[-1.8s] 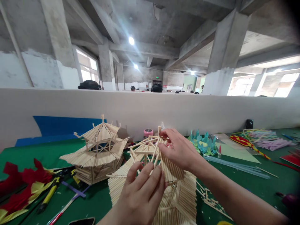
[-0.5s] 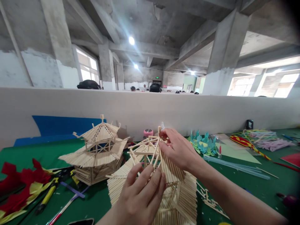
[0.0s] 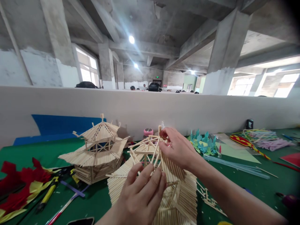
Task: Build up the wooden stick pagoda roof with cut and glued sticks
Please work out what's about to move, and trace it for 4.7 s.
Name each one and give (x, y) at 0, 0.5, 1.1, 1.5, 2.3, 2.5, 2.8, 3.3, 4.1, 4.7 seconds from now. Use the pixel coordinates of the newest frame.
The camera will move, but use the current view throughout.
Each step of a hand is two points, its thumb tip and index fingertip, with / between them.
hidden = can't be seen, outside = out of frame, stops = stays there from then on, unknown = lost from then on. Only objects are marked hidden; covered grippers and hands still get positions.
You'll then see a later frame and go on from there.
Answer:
left hand: (161, 187)/(167, 179) (161, 188)/(167, 180) (159, 191)/(167, 181) (157, 195)/(167, 182) (162, 191)/(168, 182) (162, 190)/(167, 184) (161, 189)/(167, 183) stops
right hand: (163, 141)/(161, 138) (163, 134)/(161, 139) (162, 138)/(162, 139) stops

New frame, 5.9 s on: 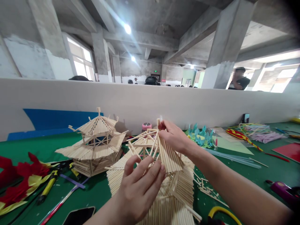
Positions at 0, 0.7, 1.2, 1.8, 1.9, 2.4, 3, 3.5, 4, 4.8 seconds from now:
left hand: (158, 180)/(166, 172) (161, 176)/(166, 171) (161, 175)/(165, 170) (160, 176)/(165, 170) (160, 175)/(165, 170) (158, 180)/(161, 169) (161, 172)/(168, 166) (162, 172)/(169, 167) (164, 173)/(169, 167) (162, 179)/(166, 167)
right hand: (161, 131)/(160, 132) (161, 132)/(161, 132) (160, 132)/(160, 132) (160, 133)/(160, 132) (160, 133)/(160, 132) (168, 124)/(166, 125) (176, 149)/(171, 142) (175, 149)/(170, 144) (174, 150)/(170, 144) (177, 147)/(173, 141)

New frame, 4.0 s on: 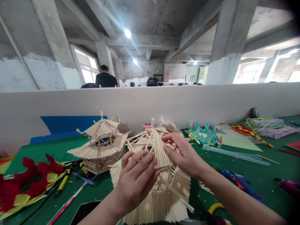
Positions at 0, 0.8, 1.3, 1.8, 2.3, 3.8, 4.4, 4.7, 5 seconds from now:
thin wooden stick: hidden hidden hidden hidden hidden (186, 172) (152, 160) (147, 155) (149, 155)
left hand: (155, 168)/(159, 163) (154, 173)/(156, 163) (154, 177)/(157, 168) (153, 176)/(157, 167) outside (168, 212)/(170, 203) (149, 220)/(159, 197) (138, 191)/(149, 180) (137, 193)/(152, 179)
right hand: (166, 147)/(162, 142) (168, 144)/(165, 139) (208, 157)/(208, 154) (226, 178)/(223, 171) (242, 209)/(238, 203) (184, 166)/(181, 165) (155, 152)/(152, 144) (160, 136)/(156, 132) (160, 138)/(156, 134)

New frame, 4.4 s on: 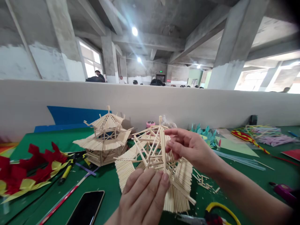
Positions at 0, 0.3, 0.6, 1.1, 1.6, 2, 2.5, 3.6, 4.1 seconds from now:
thin wooden stick: (164, 151) (157, 148) (159, 148) (158, 146) (158, 144) (158, 145) (158, 146) stops
left hand: (163, 200)/(170, 183) (149, 178)/(159, 169) (149, 180)/(161, 169) (150, 180)/(160, 167) (152, 173)/(159, 164) (151, 175)/(160, 166) (152, 176)/(161, 167) (155, 177)/(164, 169) (155, 178)/(162, 168)
right hand: (167, 144)/(163, 137) (169, 131)/(166, 128) (169, 133)/(165, 130) (168, 135)/(164, 130) (169, 135)/(163, 130) (166, 136)/(157, 131) (166, 136)/(157, 131) (166, 136)/(158, 128) (163, 151)/(158, 134)

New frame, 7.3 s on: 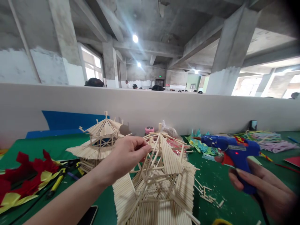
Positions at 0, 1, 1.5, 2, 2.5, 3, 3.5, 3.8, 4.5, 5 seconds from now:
blue hot glue gun: (234, 151) (191, 139) (186, 134) (181, 131) (179, 128) stops
left hand: (151, 147)/(145, 159) (155, 152)/(154, 160) (155, 152)/(155, 158) (156, 152)/(156, 158) (156, 152)/(155, 158) (154, 151)/(156, 157) (157, 154)/(157, 162) (157, 154)/(156, 162) stops
right hand: (232, 168)/(232, 173) (195, 159)/(192, 154) (194, 154)/(189, 148) (191, 149)/(186, 143) (188, 142)/(186, 141) (187, 141)/(187, 142) (188, 142)/(184, 141) (187, 141)/(183, 140) (191, 141)/(182, 139) (191, 142)/(184, 141)

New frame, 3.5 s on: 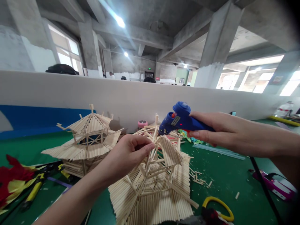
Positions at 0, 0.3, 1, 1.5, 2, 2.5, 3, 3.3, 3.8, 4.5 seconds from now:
blue hot glue gun: (180, 120) (180, 118) (180, 120) (180, 120) (192, 134) (193, 134) (192, 135) (195, 139) (197, 138) (193, 140)
right hand: (192, 132)/(185, 131) (191, 131)/(184, 130) (194, 131)/(184, 130) (195, 132)/(186, 131) (214, 154)/(188, 133) (212, 154)/(189, 135) (213, 155)/(190, 140) (216, 155)/(191, 139) (217, 154)/(192, 138) (218, 156)/(190, 134)

